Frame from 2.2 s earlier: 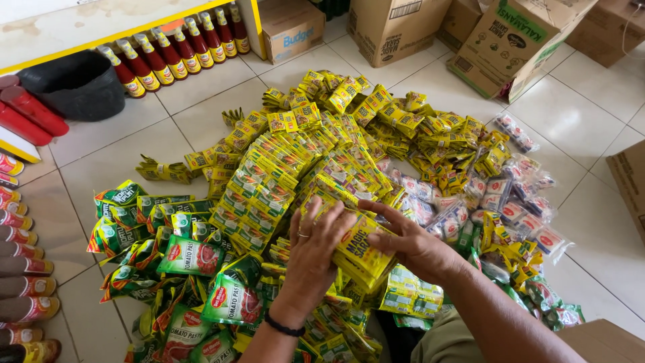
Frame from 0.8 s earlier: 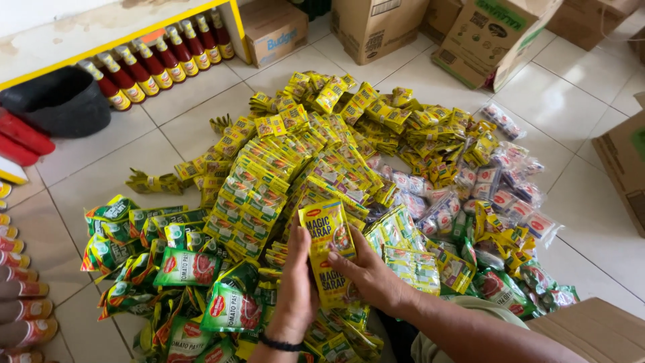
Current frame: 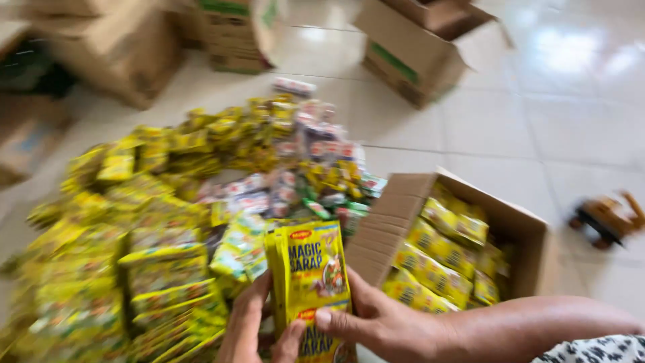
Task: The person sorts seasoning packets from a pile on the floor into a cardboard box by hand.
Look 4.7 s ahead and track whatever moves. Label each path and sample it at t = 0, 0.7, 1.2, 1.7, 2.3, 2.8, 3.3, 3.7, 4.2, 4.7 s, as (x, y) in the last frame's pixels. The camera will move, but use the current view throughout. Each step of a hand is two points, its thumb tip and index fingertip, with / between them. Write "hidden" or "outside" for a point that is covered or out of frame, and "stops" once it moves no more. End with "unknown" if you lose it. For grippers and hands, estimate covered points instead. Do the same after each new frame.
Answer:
thick yellow Magic Sarap packet bundle: (312, 287) (505, 300) (513, 236) (518, 247) (512, 246) (496, 244) (504, 237) (511, 226) (496, 224) (504, 227)
left hand: (297, 321)/(266, 274) (482, 313)/(464, 284) (453, 314)/(445, 286) (430, 306)/(425, 284) (429, 301)/(423, 277) stops
right hand: (324, 309)/(308, 267) (506, 309)/(497, 291) (512, 241)/(523, 226) (515, 248)/(539, 225) (511, 252)/(510, 222) (495, 243)/(488, 230) (492, 242)/(528, 212) (510, 238)/(520, 237) (495, 239)/(513, 232) (506, 220)/(521, 218)

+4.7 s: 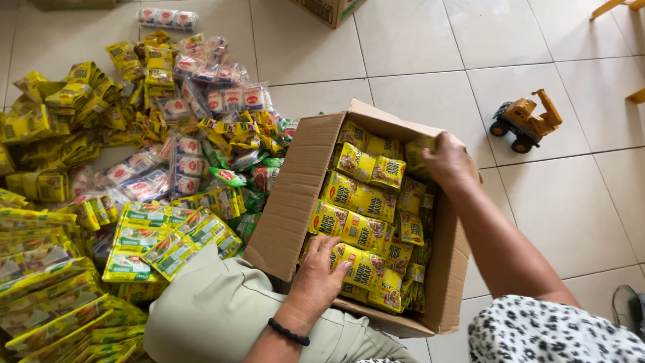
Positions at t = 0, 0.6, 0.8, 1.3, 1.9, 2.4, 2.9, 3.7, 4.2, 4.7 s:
left hand: (347, 264)/(337, 240) (346, 265)/(335, 241) (345, 265)/(334, 242) (303, 256)/(296, 240) outside (60, 360)/(68, 356) outside outside outside outside
right hand: (421, 151)/(436, 144) (432, 170)/(416, 153) (422, 176)/(406, 165) (366, 176)/(361, 157) (69, 346)/(58, 343) outside outside outside outside outside

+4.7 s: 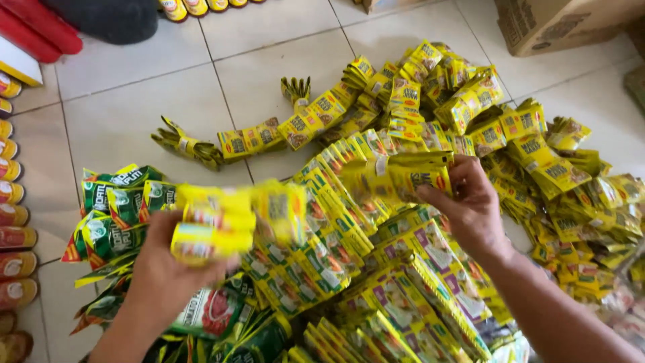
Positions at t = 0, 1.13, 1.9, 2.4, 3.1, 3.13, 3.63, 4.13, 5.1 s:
banded yellow seasoning sachet bundle: (186, 144) (186, 144) (169, 161) hidden hidden hidden hidden hidden hidden
yellow Magic Sarap sachet bundle: (251, 139) (251, 139) (224, 187) hidden hidden hidden hidden hidden hidden
bunch of yellow Magic Sarap sachets: (313, 117) (313, 117) (313, 117) (313, 117) (322, 116) (322, 115) (231, 148) hidden hidden
left hand: (230, 264)/(204, 227) (238, 182)/(216, 147) (182, 223)/(168, 189) unknown
right hand: (425, 192)/(442, 187) (296, 277)/(287, 234) (303, 263)/(298, 227) (349, 244)/(356, 200) (350, 231)/(368, 189) (350, 232)/(368, 189) (351, 232)/(368, 189) (348, 235)/(364, 193) (351, 249)/(369, 210)

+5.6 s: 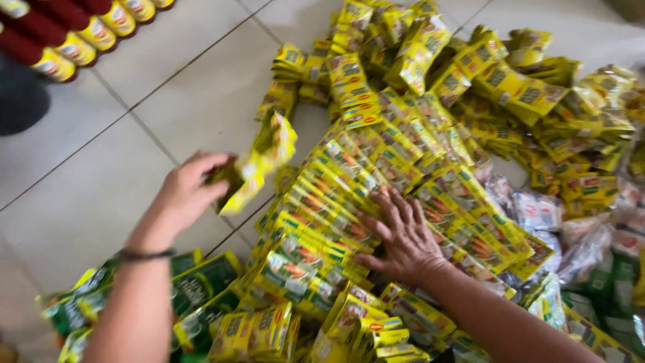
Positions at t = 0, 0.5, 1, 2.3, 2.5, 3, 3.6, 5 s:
taped yellow Magic Sarap sachet bundle: (316, 66) (316, 66) (316, 66) (316, 66) (316, 66) (329, 91) (264, 114) outside
taped yellow Magic Sarap sachet bundle: (289, 61) (289, 61) (289, 61) (289, 61) (295, 58) (289, 84) (216, 127) outside
right hand: (357, 259)/(359, 211) (359, 257)/(364, 208) (356, 254)/(360, 207) (370, 239)/(353, 213) (364, 248)/(354, 212) (353, 256)/(356, 211) (349, 241)/(353, 196) outside

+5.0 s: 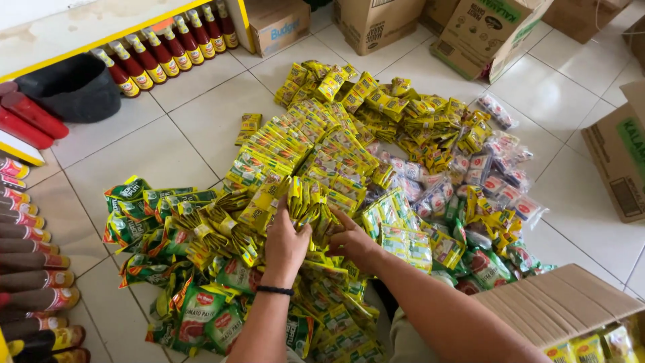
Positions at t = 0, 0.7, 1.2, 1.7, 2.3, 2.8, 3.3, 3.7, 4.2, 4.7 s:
taped yellow Magic Sarap sachet bundle: (316, 207) (317, 208) (327, 209) (331, 172) (349, 185) (436, 228) (631, 313) outside outside outside
left hand: (308, 225)/(286, 196) (310, 236)/(289, 213) (304, 210)/(286, 202) (333, 194)/(326, 183) (350, 204)/(330, 189) (395, 260)/(391, 224) (509, 336)/(503, 281) outside outside outside
right hand: (331, 244)/(328, 214) (344, 204)/(336, 216) (333, 218)/(338, 208) (343, 205)/(340, 182) (347, 221)/(352, 194) (417, 277)/(419, 233) outside/(576, 303) outside outside outside

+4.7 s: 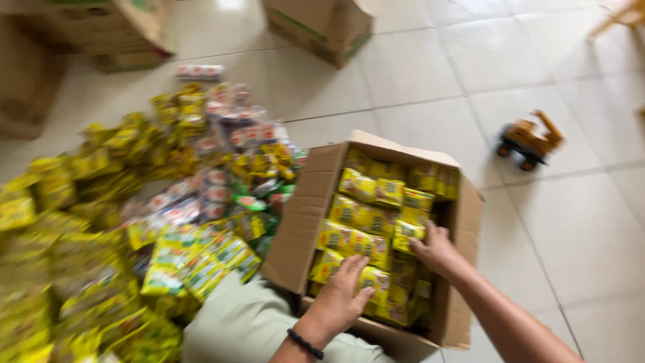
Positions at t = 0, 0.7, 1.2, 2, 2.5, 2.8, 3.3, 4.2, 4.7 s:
taped yellow Magic Sarap sachet bundle: hidden hidden outside outside outside outside (46, 339) (388, 294) (403, 297)
left hand: (372, 290)/(365, 258) (118, 343)/(121, 337) outside outside outside outside outside/(34, 346) (374, 328)/(365, 279) (386, 328)/(392, 293)
right hand: (412, 240)/(430, 220) (164, 346)/(134, 335) outside outside outside outside outside/(66, 315) (389, 314)/(397, 286) (406, 306)/(416, 278)

